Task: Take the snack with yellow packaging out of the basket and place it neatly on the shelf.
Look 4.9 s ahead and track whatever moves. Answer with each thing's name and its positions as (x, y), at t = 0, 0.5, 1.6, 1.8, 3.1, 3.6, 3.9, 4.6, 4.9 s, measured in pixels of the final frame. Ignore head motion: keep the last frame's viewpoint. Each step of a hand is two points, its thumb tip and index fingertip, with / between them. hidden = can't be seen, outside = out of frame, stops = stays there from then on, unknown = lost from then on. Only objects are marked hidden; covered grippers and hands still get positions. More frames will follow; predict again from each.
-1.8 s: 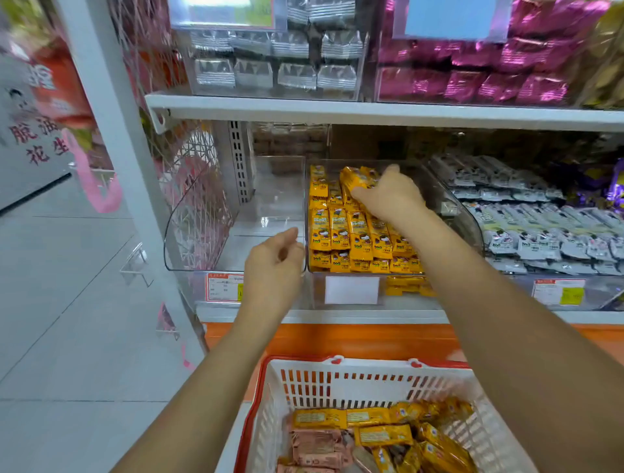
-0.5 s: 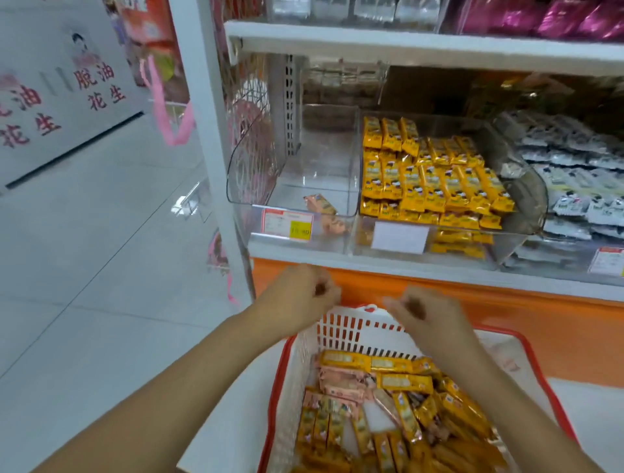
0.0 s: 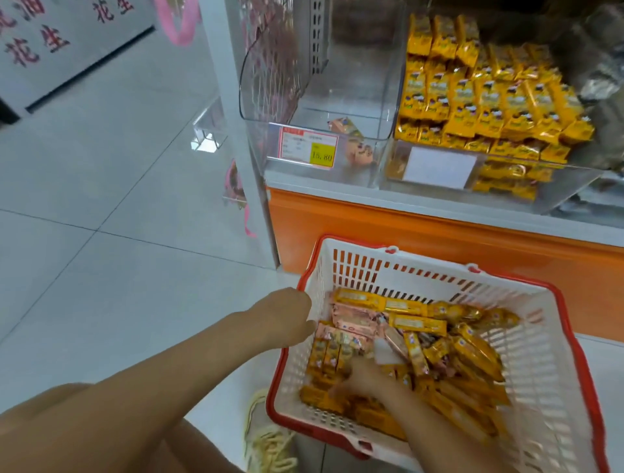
yellow snack packs: (327, 398) (326, 397) (417, 268) (453, 246) (542, 32) (490, 29) (497, 35) (504, 42) (504, 42)
left hand: (316, 318)/(298, 314) (317, 311)/(299, 313) (408, 268)/(403, 285) (437, 246)/(445, 251) (415, 113)/(413, 104) (408, 110)/(418, 107) (417, 122)/(421, 104) (346, 277)/(331, 277) (326, 289)/(310, 285)
right hand: (328, 393)/(348, 386) (323, 397)/(337, 382) (416, 292)/(432, 239) (451, 277)/(476, 223) (526, 55)/(578, 15) (482, 32)/(497, 36) (483, 46)/(499, 23) (428, 300)/(434, 312) (395, 322)/(401, 291)

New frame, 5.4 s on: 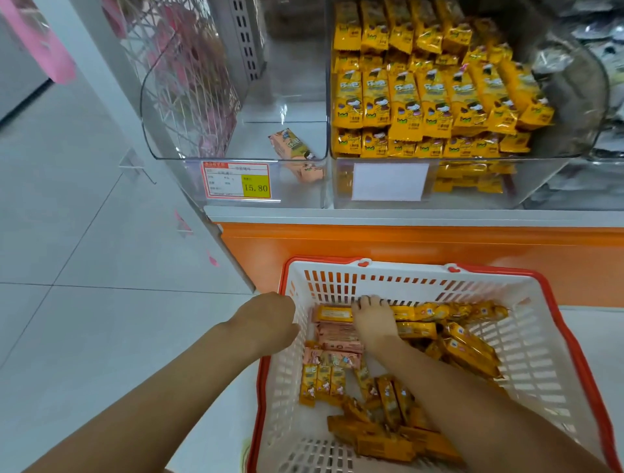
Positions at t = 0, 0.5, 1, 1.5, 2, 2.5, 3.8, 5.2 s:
yellow snack packs: (346, 314) (376, 314) (376, 320) (363, 330) (404, 352) (455, 337) (513, 1) (496, 16)
left hand: (298, 317)/(281, 315) (288, 329)/(279, 319) (293, 326)/(280, 318) (293, 328)/(282, 316) (404, 317)/(397, 302) (422, 288)/(439, 273) (362, 130)/(347, 67) (306, 320)/(292, 311)
right hand: (366, 320)/(361, 300) (403, 313)/(399, 303) (400, 323)/(398, 313) (375, 337)/(383, 333) (392, 346)/(342, 310) (450, 365)/(405, 324) (511, 11)/outside (465, 336)/(459, 324)

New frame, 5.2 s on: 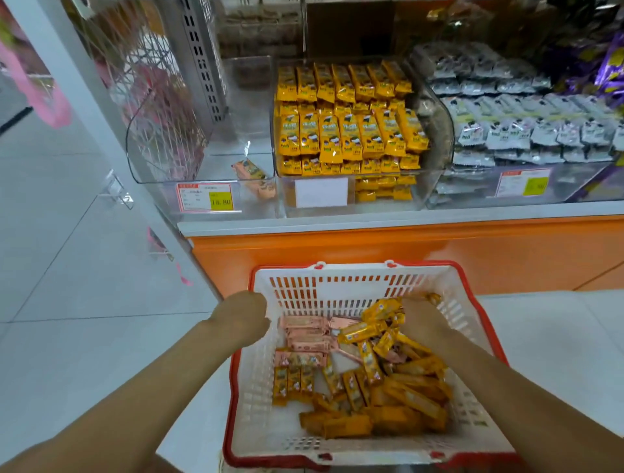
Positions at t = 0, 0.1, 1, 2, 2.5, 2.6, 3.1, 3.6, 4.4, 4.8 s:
yellow snack packs: (414, 310) (407, 326) (336, 290) (339, 175) (295, 110) (293, 107) (298, 112) stops
left hand: (270, 312)/(258, 307) (261, 325)/(249, 320) (330, 284)/(335, 286) (326, 174)/(341, 173) (283, 158)/(288, 145) (283, 160)/(286, 141) (281, 180)/(282, 153) (275, 312)/(265, 304) (268, 317)/(252, 320) (268, 322)/(253, 324)
right hand: (407, 320)/(403, 312) (411, 340)/(412, 317) (341, 286)/(325, 289) (330, 215)/(365, 146) (290, 119)/(301, 94) (284, 113)/(297, 92) (312, 113)/(305, 121) (396, 336)/(368, 309) (379, 346)/(358, 319) (371, 361)/(366, 325)

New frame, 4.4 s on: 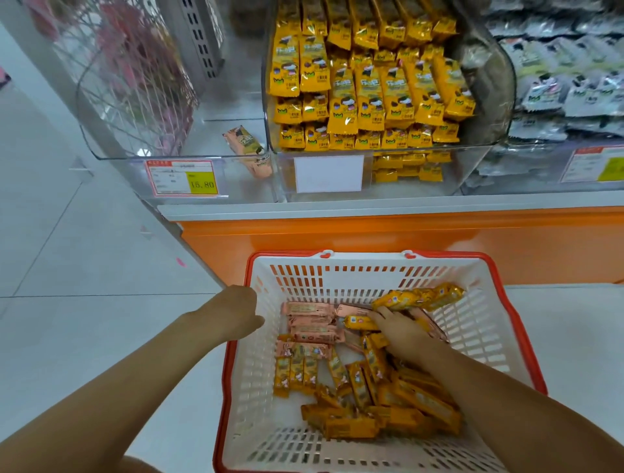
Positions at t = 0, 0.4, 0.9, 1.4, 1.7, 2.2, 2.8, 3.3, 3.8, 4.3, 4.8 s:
yellow snack packs: (365, 323) (371, 329) (336, 344) (344, 316) (365, 335) (379, 328) (367, 268) (382, 176) (356, 71) (363, 69) (363, 69)
left hand: (265, 314)/(247, 317) (265, 321)/(247, 325) (336, 299)/(317, 295) (322, 259)/(327, 268) (363, 319)/(368, 311) (372, 296)/(378, 304) (364, 255)/(370, 248) (365, 147)/(378, 151) (314, 129)/(329, 123) (299, 108)/(314, 97) (310, 120)/(324, 113)
right hand: (390, 341)/(368, 310) (380, 359)/(376, 318) (337, 345)/(326, 310) (386, 320)/(363, 287) (379, 285)/(355, 258) (383, 280)/(378, 258) (387, 270)/(394, 257) (375, 226)/(399, 143) (326, 69)/(365, 39) (354, 67)/(359, 117) (347, 108)/(334, 132)

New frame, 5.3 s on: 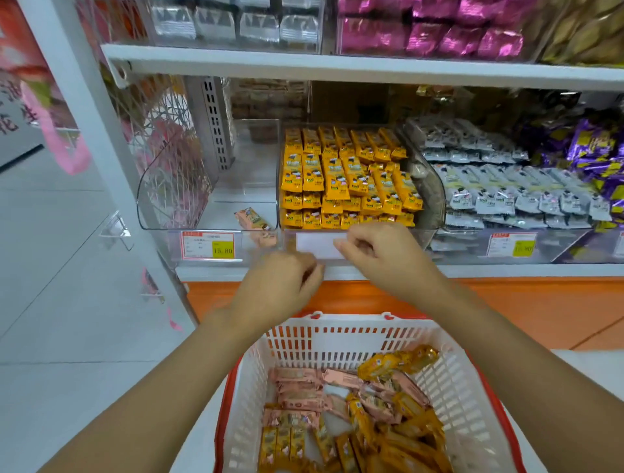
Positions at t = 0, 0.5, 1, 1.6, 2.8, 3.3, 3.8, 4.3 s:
yellow snack packs: hidden (360, 412) (361, 400) (398, 444) (415, 327) (446, 320) (428, 296) (421, 322)
left hand: (326, 259)/(307, 282) (261, 402)/(253, 395) (260, 385)/(245, 394) (260, 396)/(248, 399) (417, 345)/(403, 354) (430, 355)/(451, 342) (404, 312)/(411, 305) (400, 320)/(400, 335)
right hand: (335, 238)/(360, 260) (365, 422)/(374, 426) (354, 406)/(358, 404) (421, 448)/(416, 452) (413, 305)/(419, 335) (460, 287)/(484, 292) (457, 293)/(461, 275) (463, 311)/(445, 286)

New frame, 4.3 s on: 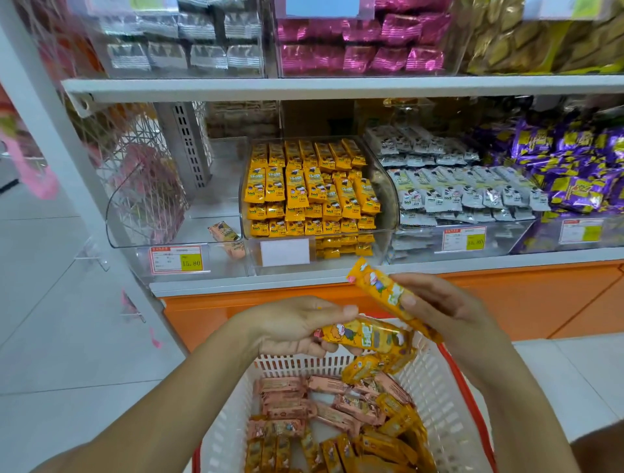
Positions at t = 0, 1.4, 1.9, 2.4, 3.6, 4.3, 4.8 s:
yellow snack packs: (378, 317) (348, 183) (339, 183) stops
yellow snack packs: hidden hidden hidden hidden (374, 441) (348, 416) (313, 342)
left hand: (356, 316)/(359, 331) (302, 214)/(306, 203) (298, 216)/(301, 221) (291, 307)/(286, 316) (239, 416)/(224, 422) (267, 421)/(263, 426) (310, 318)/(315, 317)
right hand: (405, 301)/(391, 280) (340, 178)/(364, 166) (342, 174)/(348, 182) (349, 322)/(366, 331) (372, 449)/(382, 417) (330, 416)/(348, 400) (319, 336)/(303, 336)

